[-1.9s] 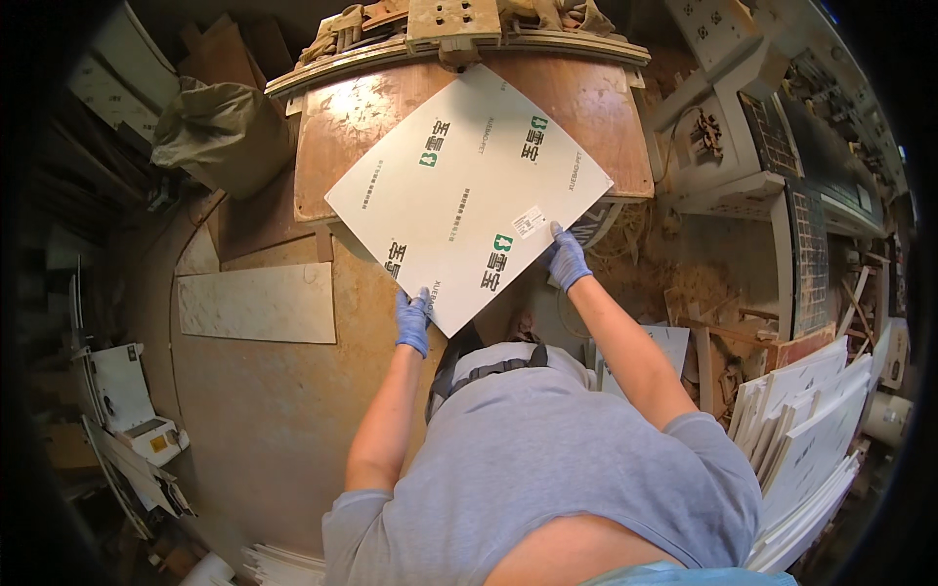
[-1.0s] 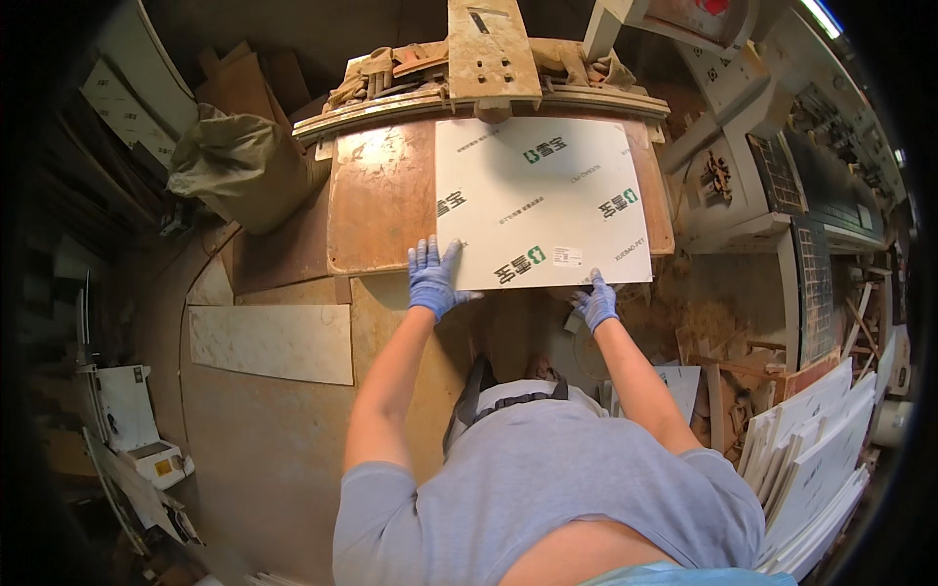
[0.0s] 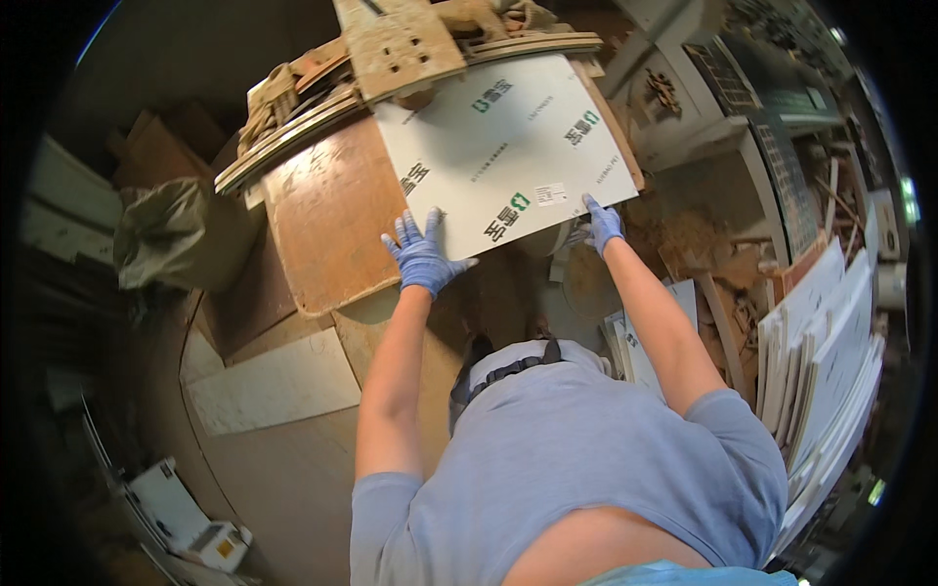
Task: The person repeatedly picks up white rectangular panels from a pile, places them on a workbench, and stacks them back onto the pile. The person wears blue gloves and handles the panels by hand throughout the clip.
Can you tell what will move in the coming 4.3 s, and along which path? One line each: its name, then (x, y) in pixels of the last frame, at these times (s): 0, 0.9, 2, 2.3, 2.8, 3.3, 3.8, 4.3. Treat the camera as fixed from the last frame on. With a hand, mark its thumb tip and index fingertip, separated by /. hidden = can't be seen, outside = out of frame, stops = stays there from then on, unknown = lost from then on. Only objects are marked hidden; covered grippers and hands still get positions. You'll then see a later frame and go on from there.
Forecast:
right hand: (584, 196)/(593, 204) (587, 197)/(595, 204) (582, 199)/(590, 205) (583, 198)/(589, 203) (585, 197)/(592, 202) (590, 198)/(627, 201) (608, 220)/(623, 183) (610, 213)/(615, 182)

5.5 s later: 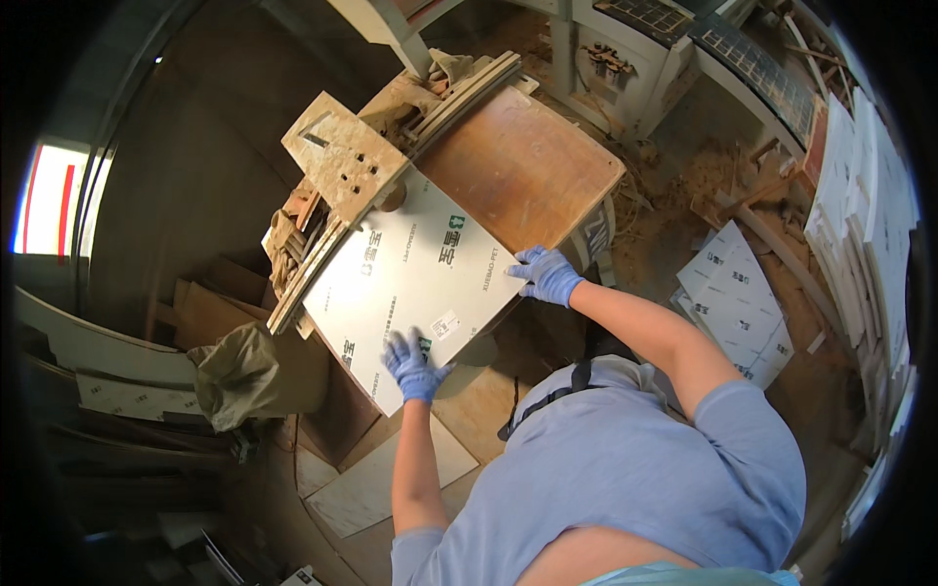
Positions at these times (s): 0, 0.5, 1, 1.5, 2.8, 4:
square white panel with green logos: (407, 287) (408, 288) (410, 282) (405, 282) (414, 278) (463, 296)
left hand: (453, 367)/(409, 331) (459, 360)/(417, 324) (444, 356)/(405, 321) (438, 355)/(396, 322) (456, 354)/(416, 316) (431, 393)/(417, 374)
right hand: (524, 291)/(510, 270) (524, 293)/(511, 272) (511, 293)/(498, 271) (502, 294)/(486, 274) (523, 275)/(533, 266) (530, 324)/(525, 314)

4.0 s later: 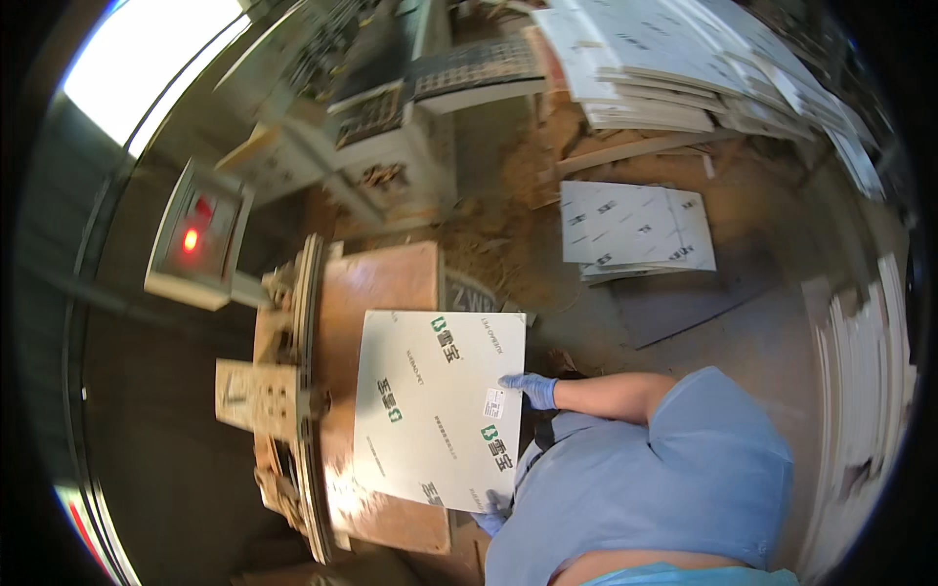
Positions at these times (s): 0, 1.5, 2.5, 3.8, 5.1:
square white panel with green logos: (440, 407) (711, 240) stops
long white panel with green logos: (579, 51) (579, 51) (662, 61) (662, 71) (570, 119)
left hand: (487, 492)/(467, 491) (538, 268)/(532, 265) (563, 186)/(558, 185) (616, 124)/(600, 116) (507, 179)/(507, 177)
right hand: (499, 377)/(491, 376) (705, 192)/(695, 195) (734, 149)/(750, 163) (735, 153)/(751, 169) (617, 159)/(602, 165)

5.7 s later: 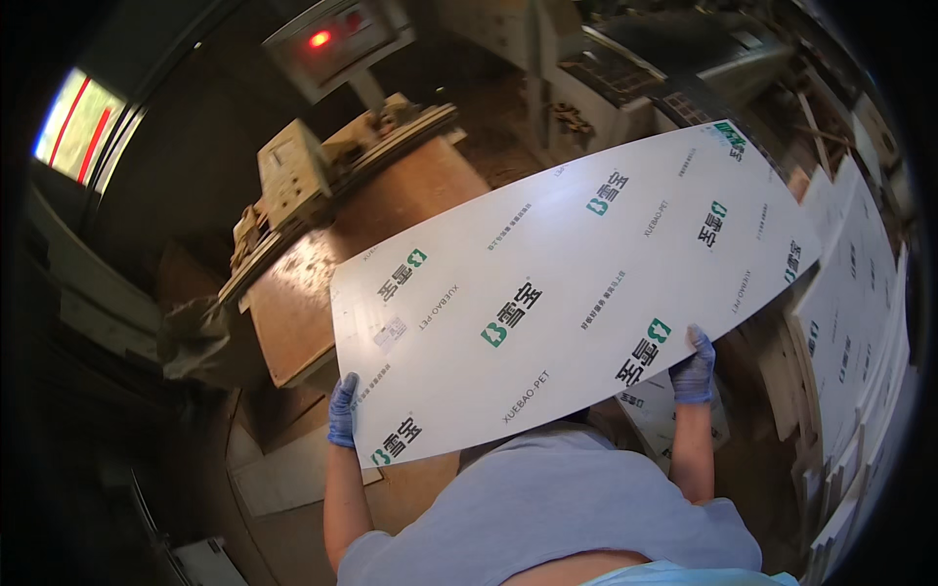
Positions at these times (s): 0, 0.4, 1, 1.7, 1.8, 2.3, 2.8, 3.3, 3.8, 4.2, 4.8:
long white panel with green logos: (557, 293) (565, 275) (548, 255) (541, 270) (552, 274) (528, 282) stops
left hand: (350, 375)/(363, 366) (383, 363)/(383, 354) (450, 431)/(395, 381) (445, 439)/(393, 386) (435, 428)/(390, 374) (395, 374)/(369, 335) (387, 374)/(366, 335) (383, 377)/(362, 339) stops
right hand: (692, 329)/(683, 308) (698, 284)/(690, 265) (700, 251)/(696, 249) (649, 289)/(691, 273) (599, 329)/(647, 288) unknown

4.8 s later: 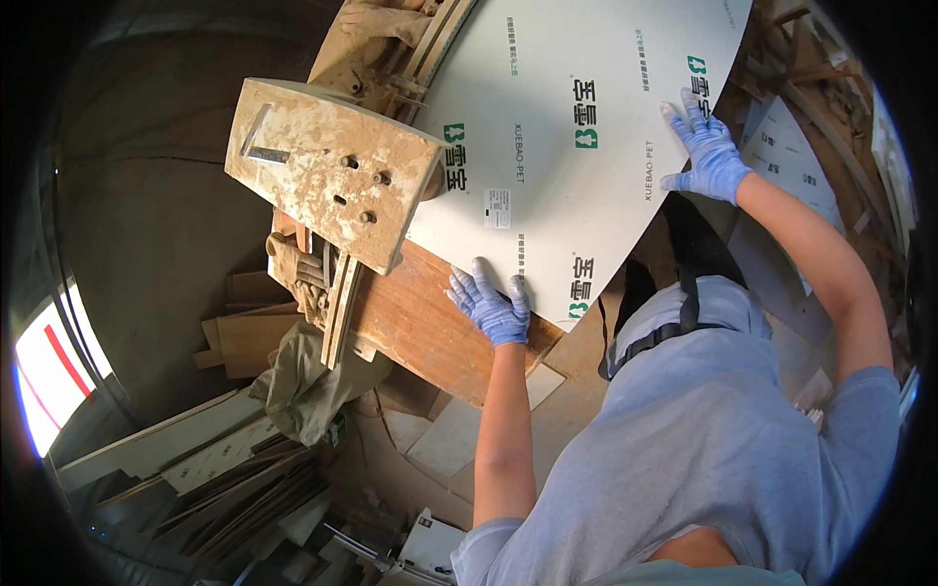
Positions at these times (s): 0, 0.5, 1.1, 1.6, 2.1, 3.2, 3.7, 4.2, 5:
long white panel with green logos: (582, 114) (580, 109) (582, 103) (582, 100) (545, 197) (447, 310) (449, 321) (450, 316) (449, 305)
left hand: (518, 276)/(476, 260) (515, 271)/(473, 256) (512, 270)/(471, 254) (508, 277)/(468, 268) (451, 418)/(450, 413) (439, 412)/(444, 390) (447, 416)/(460, 403) (449, 417)/(462, 405) (447, 410)/(464, 408)
right hand: (672, 181)/(668, 105) (667, 177)/(666, 100) (663, 156)/(672, 91) (713, 20)/(709, 26) (676, 204)/(665, 215) (569, 239)/(559, 187) (557, 205)/(571, 153) (559, 209)/(572, 158) unknown

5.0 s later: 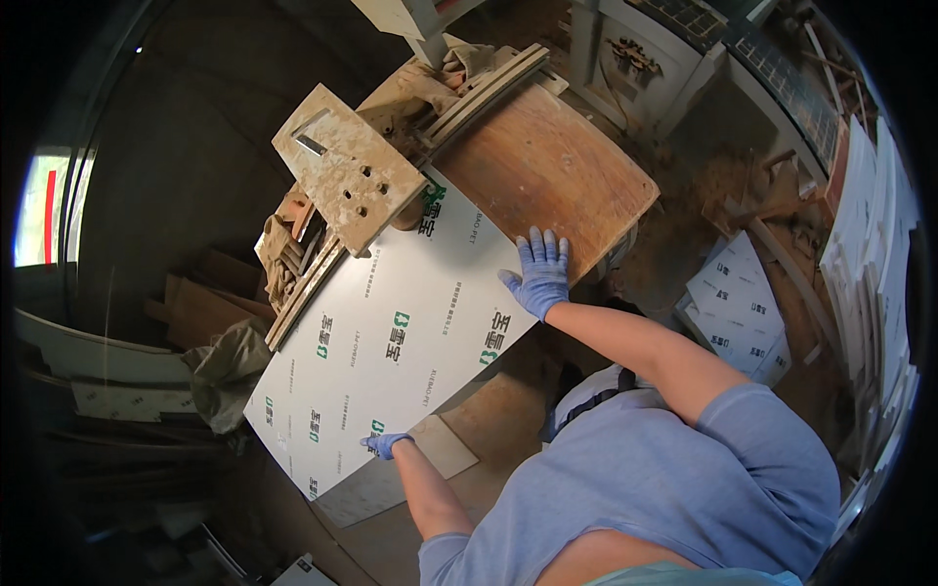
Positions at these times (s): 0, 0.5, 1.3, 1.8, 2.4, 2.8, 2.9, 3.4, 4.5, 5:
long white panel with green logos: (391, 337) (390, 341) (382, 346) (382, 350) (385, 353) (479, 340) (490, 333) (571, 345) (769, 335) (818, 337)
left hand: (361, 427)/(377, 433) (359, 433)/(375, 434) (363, 435)/(379, 429) (362, 433)/(381, 430) (374, 431)/(382, 422) (384, 454)/(385, 451) (354, 451)/(343, 447) (398, 352)/(383, 330) (733, 297)/(735, 274) (736, 271)/(733, 260)

